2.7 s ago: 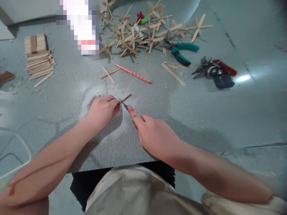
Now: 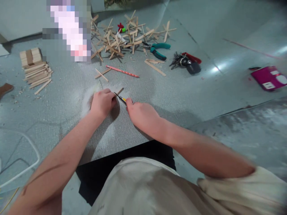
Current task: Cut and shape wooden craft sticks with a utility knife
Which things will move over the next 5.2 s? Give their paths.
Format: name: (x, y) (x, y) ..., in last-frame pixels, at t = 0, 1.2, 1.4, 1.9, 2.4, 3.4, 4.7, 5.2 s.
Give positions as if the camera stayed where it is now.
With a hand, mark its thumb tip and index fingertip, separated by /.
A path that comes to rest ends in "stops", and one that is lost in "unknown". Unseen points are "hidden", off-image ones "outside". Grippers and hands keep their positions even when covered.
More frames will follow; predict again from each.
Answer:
yellow and black utility knife: (124, 100) (125, 101) (123, 99) (122, 98) (122, 99) (132, 101) (126, 103) (126, 101)
right hand: (130, 108)/(129, 103) (131, 109)/(130, 102) (131, 107)/(129, 101) (129, 106)/(127, 99) (131, 106)/(127, 100) (134, 107)/(133, 100) (131, 110)/(128, 99) (130, 107)/(127, 97)

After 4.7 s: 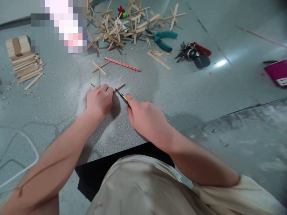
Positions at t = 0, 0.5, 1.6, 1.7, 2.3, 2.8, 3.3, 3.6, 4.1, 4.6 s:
yellow and black utility knife: (126, 100) (125, 98) (127, 99) (126, 99) (126, 96) (123, 93) (123, 94) (125, 96) (123, 94) (123, 92)
left hand: (109, 94)/(111, 98) (107, 93)/(110, 97) (110, 92)/(110, 97) (110, 92)/(111, 97) (110, 91)/(112, 96) (108, 91)/(111, 95) (111, 90)/(112, 92) stops
right hand: (131, 108)/(127, 95) (129, 105)/(126, 93) (130, 105)/(126, 94) (130, 106)/(127, 94) (128, 101)/(125, 91) (127, 100)/(122, 89) (128, 101)/(124, 90) (130, 103)/(126, 91) (129, 100)/(125, 89) (129, 99)/(124, 88)

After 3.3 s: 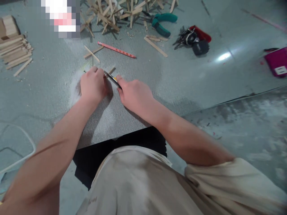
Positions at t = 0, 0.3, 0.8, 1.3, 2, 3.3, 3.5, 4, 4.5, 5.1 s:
yellow and black utility knife: (116, 82) (118, 84) (116, 82) (116, 80) (115, 79) (135, 101) (135, 101) (135, 100) (147, 93) (139, 95)
wooden craft stick: (107, 75) (107, 75) (107, 73) (106, 73) (106, 73) (115, 89) (116, 90) (113, 89) (98, 76) (103, 74)
left hand: (104, 78)/(105, 81) (105, 78)/(105, 81) (102, 80)/(102, 82) (101, 80)/(103, 82) (103, 78)/(101, 80) (106, 108)/(114, 119) (106, 115)/(115, 122) (108, 106)/(117, 114) (100, 83)/(94, 89) (99, 77)/(96, 82)
right hand: (121, 89)/(117, 78) (123, 91)/(119, 79) (122, 88)/(118, 77) (122, 87)/(117, 76) (120, 87)/(116, 75) (130, 104)/(125, 95) (129, 105)/(125, 95) (128, 103)/(124, 95) (137, 102)/(137, 91) (132, 102)/(129, 93)

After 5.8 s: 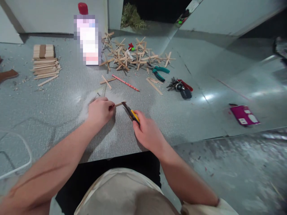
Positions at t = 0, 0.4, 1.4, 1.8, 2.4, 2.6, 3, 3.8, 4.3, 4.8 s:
yellow and black utility knife: (133, 115) (127, 115) (126, 116) (126, 116) (126, 116) (126, 116) (126, 115) (126, 115) (122, 113) (132, 119)
wooden craft stick: (115, 106) (116, 105) (117, 106) (117, 105) (117, 105) (116, 104) (116, 104) (117, 104) (116, 104) (119, 100)
left hand: (112, 107)/(114, 107) (111, 107)/(114, 107) (111, 106)/(114, 107) (111, 106)/(113, 107) (111, 107)/(114, 107) (111, 106)/(114, 107) (111, 106)/(114, 106) (111, 105)/(115, 106) (112, 105)/(114, 107) (117, 103)/(118, 102)
right hand: (135, 122)/(132, 113) (130, 122)/(127, 112) (129, 123)/(127, 112) (129, 123)/(127, 112) (130, 124)/(127, 113) (129, 123)/(127, 113) (129, 123)/(127, 112) (129, 123)/(127, 111) (126, 123)/(125, 110) (134, 124)/(129, 113)

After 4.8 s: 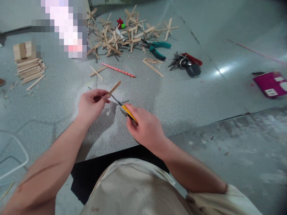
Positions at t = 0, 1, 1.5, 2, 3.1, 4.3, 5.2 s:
yellow and black utility knife: (127, 112) (129, 110) (129, 114) (129, 114) (129, 114) (118, 104) (119, 105)
wooden craft stick: (110, 93) (112, 95) (110, 94) (109, 93) (111, 95) (113, 97) (113, 98)
left hand: (108, 96)/(110, 96) (109, 98)/(111, 99) (109, 98)/(110, 97) (107, 97)/(108, 96) (106, 100)/(110, 99) (107, 99)/(111, 101) (107, 102)/(111, 103)
right hand: (130, 117)/(123, 105) (128, 115)/(121, 103) (130, 119)/(123, 107) (131, 120)/(123, 107) (130, 120)/(125, 107) (124, 117)/(120, 105) (125, 118)/(121, 106)

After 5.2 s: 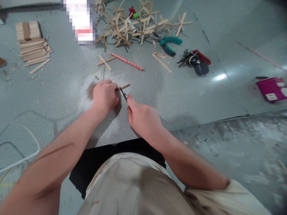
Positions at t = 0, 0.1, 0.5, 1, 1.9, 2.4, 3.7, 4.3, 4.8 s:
yellow and black utility knife: (125, 96) (125, 97) (123, 93) (139, 93) (137, 72) (137, 72) (139, 74) (134, 85) (127, 91)
wooden craft stick: (120, 89) (119, 89) (120, 89) (120, 89) (120, 79) (124, 80) (128, 86) (109, 84) (108, 83)
left hand: (113, 92)/(117, 94) (113, 91)/(117, 95) (114, 91)/(116, 93) (114, 90)/(117, 93) (112, 85)/(113, 89) (115, 83)/(118, 84) (127, 92)/(122, 90) (103, 86)/(107, 88) (104, 87)/(108, 90)
right hand: (131, 110)/(127, 97) (130, 109)/(126, 97) (129, 106)/(126, 94) (138, 95)/(139, 88) (132, 79)/(129, 76) (133, 77)/(130, 74) (132, 68)/(132, 73) (133, 90)/(126, 84) (130, 96)/(122, 89)

